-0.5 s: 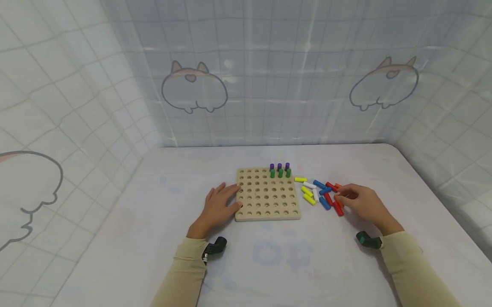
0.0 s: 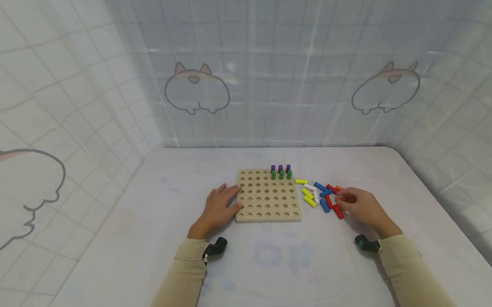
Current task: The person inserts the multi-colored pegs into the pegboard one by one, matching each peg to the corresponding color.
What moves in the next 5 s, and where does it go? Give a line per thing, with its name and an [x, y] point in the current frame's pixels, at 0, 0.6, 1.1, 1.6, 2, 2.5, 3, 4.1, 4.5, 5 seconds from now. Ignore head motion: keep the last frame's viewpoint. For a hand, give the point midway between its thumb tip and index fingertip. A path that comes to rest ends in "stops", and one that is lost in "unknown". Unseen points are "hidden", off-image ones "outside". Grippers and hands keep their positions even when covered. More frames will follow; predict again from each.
orange peg: hidden hidden [341, 186] [336, 183] [324, 181] [313, 177] [306, 176] [295, 177] stops
right hand: [331, 202] [336, 194] [337, 184] [333, 181] [321, 176] [310, 172] [302, 172] [289, 175] [288, 176] [284, 178]

